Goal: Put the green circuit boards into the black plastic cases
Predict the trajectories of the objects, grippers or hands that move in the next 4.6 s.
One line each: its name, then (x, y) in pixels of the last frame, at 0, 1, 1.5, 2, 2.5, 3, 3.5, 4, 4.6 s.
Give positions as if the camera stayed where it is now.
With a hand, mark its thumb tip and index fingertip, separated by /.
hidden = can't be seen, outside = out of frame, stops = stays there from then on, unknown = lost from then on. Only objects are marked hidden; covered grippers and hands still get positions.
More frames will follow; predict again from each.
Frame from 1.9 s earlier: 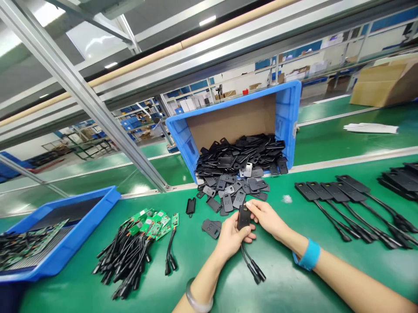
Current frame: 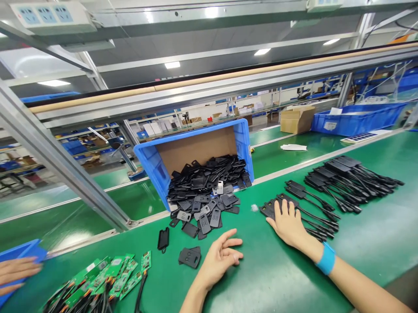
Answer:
assembled black case with cables: (266, 210) (266, 210) (266, 210) (266, 210) (301, 185) hidden hidden hidden hidden
bunch of assembled black cases with cables: (286, 203) (317, 174) (311, 178) (308, 184) (312, 177) hidden hidden hidden hidden
green circuit board with cables: (146, 261) (146, 261) (146, 261) (146, 261) (146, 261) (146, 261) (156, 260) (225, 220) (222, 232)
black plastic case shell with loop: (163, 239) (163, 239) (163, 239) (163, 239) (163, 239) (163, 239) (163, 239) (169, 234) (218, 234)
right hand: (270, 217)/(277, 202) (312, 180)/(319, 168) (293, 187)/(287, 181) (301, 191)/(295, 185) (305, 188)/(302, 184) (258, 217)/(254, 212) (219, 266)/(214, 268) (228, 223)/(228, 243) (231, 229)/(221, 223)

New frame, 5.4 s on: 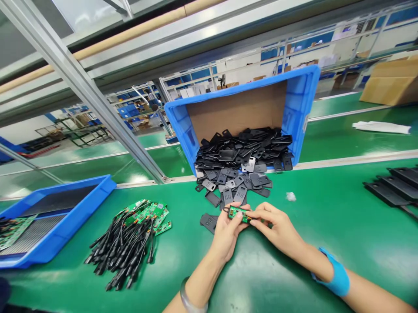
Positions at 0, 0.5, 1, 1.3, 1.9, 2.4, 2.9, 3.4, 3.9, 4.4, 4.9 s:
green circuit board with cables: (238, 215) (239, 215) (237, 216) (237, 217) (246, 225) (246, 226) (242, 224) (261, 200) (319, 191) (248, 210) (230, 207)
black plastic case shell with loop: (236, 216) (238, 215) (236, 216) (237, 218) (245, 226) (245, 227) (243, 227) (261, 202) (318, 189) (248, 212) (230, 209)
left hand: (242, 213)/(240, 205) (240, 209)/(235, 205) (238, 210)/(232, 206) (240, 211)/(237, 207) (253, 227)/(256, 224) (253, 228)/(254, 226) (251, 219)/(248, 208) (254, 223)/(248, 206) (254, 225)/(250, 210) (252, 219)/(256, 211) (241, 211)/(236, 205)
right hand: (252, 220)/(244, 217) (248, 225)/(258, 236) (248, 221)/(254, 234) (244, 229)/(257, 240) (251, 222)/(247, 223) (250, 220)/(247, 224) (287, 191)/(285, 193) (265, 209)/(260, 192) (322, 191)/(317, 188) (252, 214)/(247, 196) (234, 202)/(242, 188)

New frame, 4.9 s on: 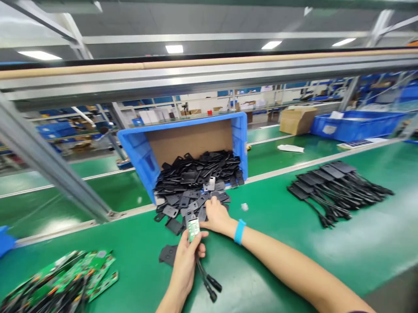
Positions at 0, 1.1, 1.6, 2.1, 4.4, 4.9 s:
black plastic case shell with loop: (194, 231) (215, 239) (215, 239) (214, 222) hidden hidden
flat black plastic case lid: (204, 212) (215, 237) (215, 237) (214, 220) hidden hidden
left hand: (204, 230)/(200, 226) (228, 254)/(222, 233) (226, 247)/(224, 233) (222, 250)/(213, 223) outside unknown
right hand: (199, 224)/(206, 207) (218, 225)/(218, 222) (217, 223)/(218, 234) (216, 230)/(212, 223) unknown

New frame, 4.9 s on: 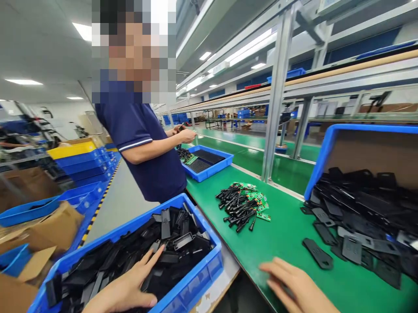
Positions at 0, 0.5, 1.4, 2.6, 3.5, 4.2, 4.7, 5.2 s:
handful of black plastic case shells: hidden (170, 260) (172, 258) (172, 252) (296, 217) (288, 215) stops
left hand: (147, 304)/(160, 246) outside/(165, 243) (163, 286)/(165, 234) (170, 257)/(174, 233) (300, 220)/(306, 200) (215, 217)/(219, 196) (123, 283)/(128, 233) (134, 267)/(137, 233)
right hand: (271, 281)/(260, 272) (195, 282)/(184, 232) (190, 284)/(175, 233) (173, 264)/(173, 235) (314, 218)/(307, 197) (283, 219)/(277, 204) (162, 259)/(162, 220) (155, 254)/(166, 226)

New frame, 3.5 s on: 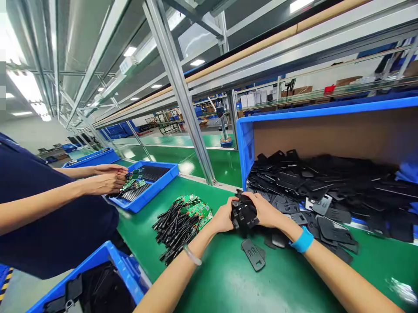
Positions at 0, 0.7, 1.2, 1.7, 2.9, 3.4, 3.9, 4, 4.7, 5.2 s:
handful of black plastic case shells: hidden hidden outside outside outside outside (177, 235) (207, 217) (245, 212) (261, 226)
left hand: (239, 224)/(241, 200) (126, 281)/(136, 242) outside outside outside outside (179, 250)/(176, 225) (210, 230)/(206, 208) (246, 202)/(232, 188) (193, 222)/(196, 215)
right hand: (249, 217)/(241, 196) (220, 234)/(213, 217) outside outside outside outside (188, 237)/(184, 230) (216, 218)/(211, 213) (251, 226)/(251, 196) (285, 266)/(278, 235)

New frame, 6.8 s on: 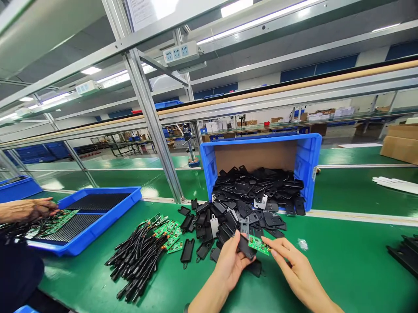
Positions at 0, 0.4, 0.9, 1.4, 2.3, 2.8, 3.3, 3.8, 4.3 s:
green circuit board with cables: (259, 245) (256, 254) (252, 259) (253, 260) (255, 263) (259, 273) (249, 258) (258, 261) (257, 259)
black plastic case shell with loop: (244, 246) (253, 255) (251, 259) (252, 260) (254, 265) (257, 273) (250, 259) (258, 262) (257, 261)
left hand: (240, 230)/(246, 237) (261, 261)/(254, 245) (253, 251)/(254, 248) (252, 250)/(248, 245) (264, 267)/(264, 261) (268, 288)/(270, 276) (261, 263)/(255, 247) (269, 273)/(255, 249) (269, 272)/(255, 249)
right hand: (272, 251)/(259, 240) (270, 266)/(261, 255) (267, 273)/(260, 266) (260, 277)/(272, 293) (266, 263)/(261, 266) (267, 266)/(261, 270) (278, 251)/(278, 258) (285, 226)/(283, 228) (277, 215)/(275, 217)

